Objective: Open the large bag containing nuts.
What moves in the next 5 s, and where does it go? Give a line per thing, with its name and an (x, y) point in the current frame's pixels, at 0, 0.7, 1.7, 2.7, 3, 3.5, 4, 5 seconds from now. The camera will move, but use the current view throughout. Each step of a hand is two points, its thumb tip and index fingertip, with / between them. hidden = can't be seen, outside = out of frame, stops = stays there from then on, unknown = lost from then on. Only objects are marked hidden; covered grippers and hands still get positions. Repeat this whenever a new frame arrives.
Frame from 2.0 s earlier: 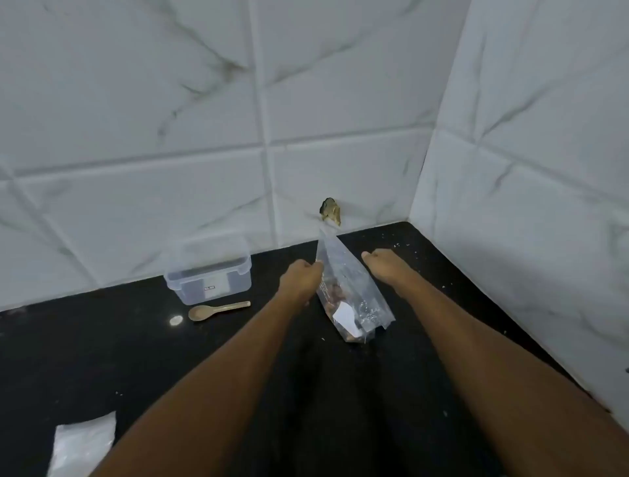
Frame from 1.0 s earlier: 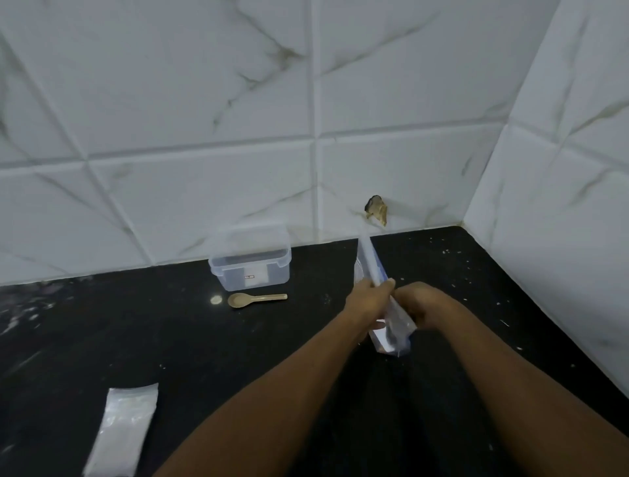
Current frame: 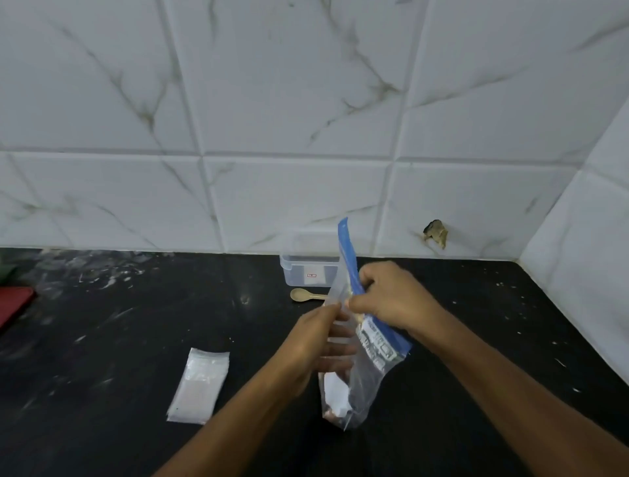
large blue-zip bag of nuts: (358, 339) (325, 347) (326, 337) (334, 318) (333, 318) (326, 321) (324, 323) (329, 336)
left hand: (340, 303)/(354, 319) (315, 294)/(325, 308) (324, 249)/(315, 261) (293, 271)/(279, 286) (314, 316)/(317, 325) (301, 304)/(317, 297) (295, 286)/(313, 311) (305, 294)/(310, 313)
right hand: (345, 301)/(355, 298) (314, 291)/(323, 295) (351, 276)/(356, 267) (373, 271)/(378, 282) (374, 292)/(366, 296) (373, 306)/(367, 309) (337, 313)/(338, 323) (354, 300)/(340, 306)

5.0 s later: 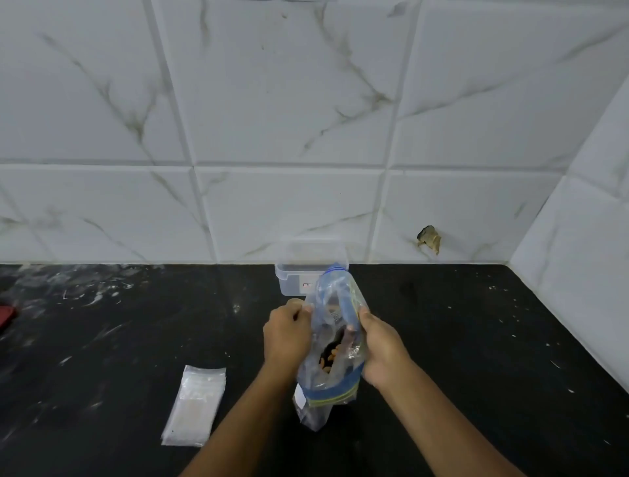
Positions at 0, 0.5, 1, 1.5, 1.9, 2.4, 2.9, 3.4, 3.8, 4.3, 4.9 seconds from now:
large blue-zip bag of nuts: (330, 349) (333, 367) (335, 381) (330, 378) (331, 346) (328, 376) (334, 370) (336, 374) (332, 395) (331, 379) (330, 391)
left hand: (304, 306)/(310, 325) (296, 325)/(302, 332) (317, 348)/(288, 350) (308, 368)/(298, 345) (280, 340)/(293, 328) (299, 344)/(272, 339) (284, 358)/(287, 352) (281, 344)/(288, 340) (313, 362)/(276, 354) (291, 346)/(296, 343) (298, 352)/(277, 347)
right hand: (354, 311)/(340, 317) (377, 317)/(370, 323) (344, 333)/(345, 336) (342, 352)/(342, 361) (375, 318)/(371, 312) (361, 334)/(358, 317) (352, 326)/(348, 338) (360, 334)/(357, 343) (331, 353)/(329, 346) (347, 328)/(337, 327) (348, 349)/(348, 359)

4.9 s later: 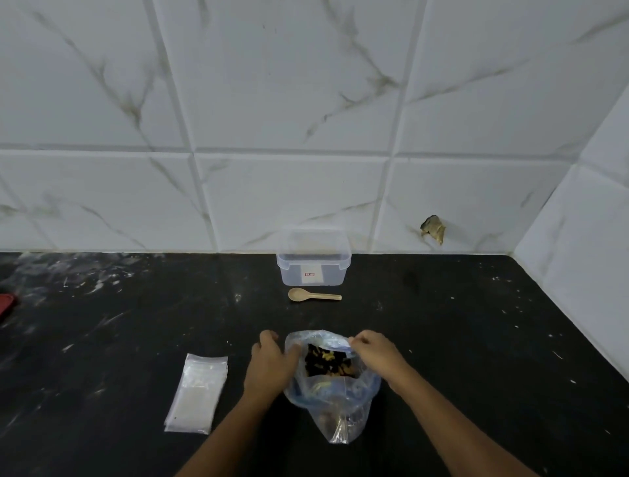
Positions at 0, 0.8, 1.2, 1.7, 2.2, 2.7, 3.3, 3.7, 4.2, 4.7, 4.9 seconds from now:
large blue-zip bag of nuts: (332, 380) (331, 362) (335, 375) (338, 364) (333, 364) (336, 376) (335, 368) stops
left hand: (300, 341)/(279, 336) (294, 324)/(311, 331) (298, 328)/(282, 344) (303, 353)/(306, 348) (283, 337)/(286, 340) (329, 361)/(337, 345) (316, 387)/(319, 347) (316, 362)/(316, 352) (316, 380)/(318, 344) (315, 381)/(316, 344) (324, 354)/(325, 337)
right hand: (351, 339)/(350, 348) (365, 335)/(350, 332) (371, 335)/(368, 326) (373, 338)/(364, 339) (369, 339)/(373, 344) (342, 358)/(336, 355) (335, 386)/(341, 342) (350, 382)/(362, 370) (347, 384)/(346, 339) (346, 383)/(345, 339) (353, 353)/(351, 337)

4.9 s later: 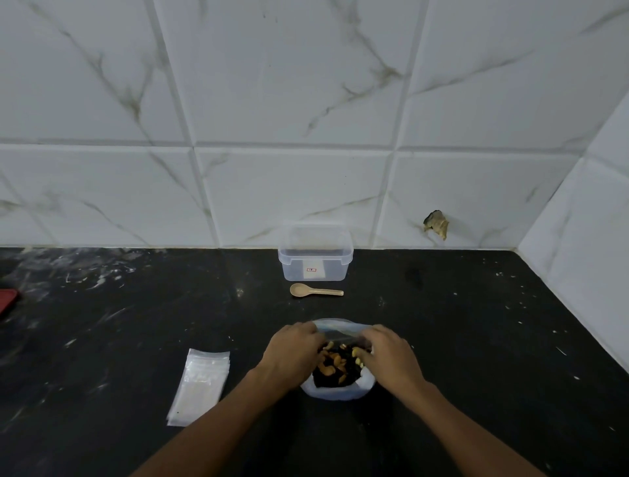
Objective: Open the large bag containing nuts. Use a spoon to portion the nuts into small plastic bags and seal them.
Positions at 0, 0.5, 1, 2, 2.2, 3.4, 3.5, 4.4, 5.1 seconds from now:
small clear zip bag: hidden hidden hidden (204, 386) (203, 387) (274, 335) (280, 333) (317, 343) (302, 333)
left hand: (325, 350)/(327, 333) (306, 351)/(308, 323) (285, 336)/(275, 315) (181, 390)/(180, 389) (179, 392)/(178, 392) (271, 323)/(278, 333) (280, 325)/(287, 334) (317, 335)/(311, 314) (323, 344)/(310, 310)
right hand: (355, 349)/(353, 333) (369, 356)/(366, 335) (361, 341)/(363, 336) (210, 392)/(218, 396) (216, 393)/(219, 393) (276, 321)/(277, 335) (281, 321)/(281, 333) (324, 324)/(328, 332) (310, 304)/(322, 327)

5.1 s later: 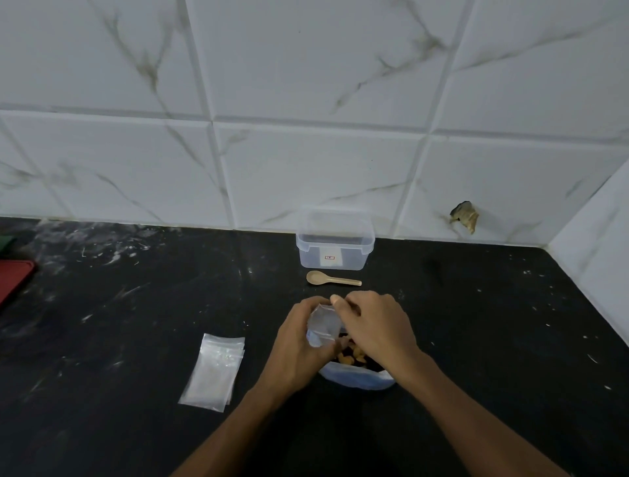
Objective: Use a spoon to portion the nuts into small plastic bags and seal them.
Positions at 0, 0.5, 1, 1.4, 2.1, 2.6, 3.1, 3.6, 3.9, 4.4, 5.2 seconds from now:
wooden spoon: (331, 279) (331, 278) (328, 282) (350, 280) (387, 344) (383, 346) (357, 352) (377, 341) (382, 296) (361, 307) (377, 354)
small clear zip bag: (323, 327) (303, 315) (300, 307) (304, 320) (321, 340) (318, 351) (322, 349) (320, 334) (331, 315) (345, 309) (327, 329)
left hand: (345, 339)/(332, 302) (326, 332)/(306, 292) (327, 327)/(301, 285) (328, 339)/(309, 296) (342, 357)/(335, 315) (341, 368)/(330, 325) (344, 367)/(334, 324) (346, 352)/(330, 311) (358, 332)/(338, 297) (374, 322)/(350, 293) (350, 346)/(338, 313)
right hand: (334, 297)/(345, 321) (357, 277)/(353, 283) (346, 284)/(345, 283) (361, 290)/(360, 287) (407, 351)/(399, 353) (412, 347)/(402, 352) (367, 349)/(358, 352) (402, 347)/(393, 346) (420, 303)/(405, 302) (388, 356)/(380, 349) (392, 349)/(385, 354)

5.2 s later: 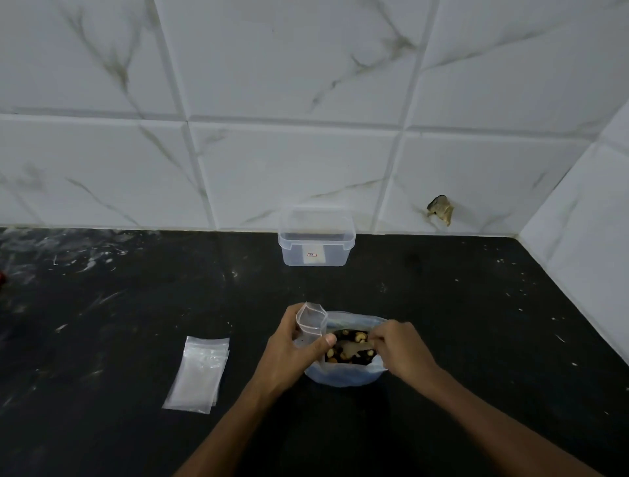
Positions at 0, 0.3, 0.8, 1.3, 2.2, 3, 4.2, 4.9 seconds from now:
wooden spoon: (362, 346) (345, 350) (359, 342) (375, 286) (368, 277) (344, 352) (348, 303) (349, 311)
small clear zip bag: (311, 324) (312, 325) (307, 325) (320, 305) (324, 307) (311, 327) (334, 305) (338, 314)
left hand: (333, 339)/(321, 307) (336, 341)/(322, 308) (332, 340)/(317, 307) (345, 319)/(326, 288) (349, 315)/(328, 291) (334, 342)/(320, 311) (356, 316)/(340, 291) (366, 323)/(348, 300)
right hand: (375, 340)/(368, 345) (358, 343)/(351, 350) (377, 342)/(371, 343) (408, 290)/(396, 288) (392, 285)/(386, 287) (358, 347)/(351, 352) (370, 352)/(366, 340) (355, 314)/(348, 303)

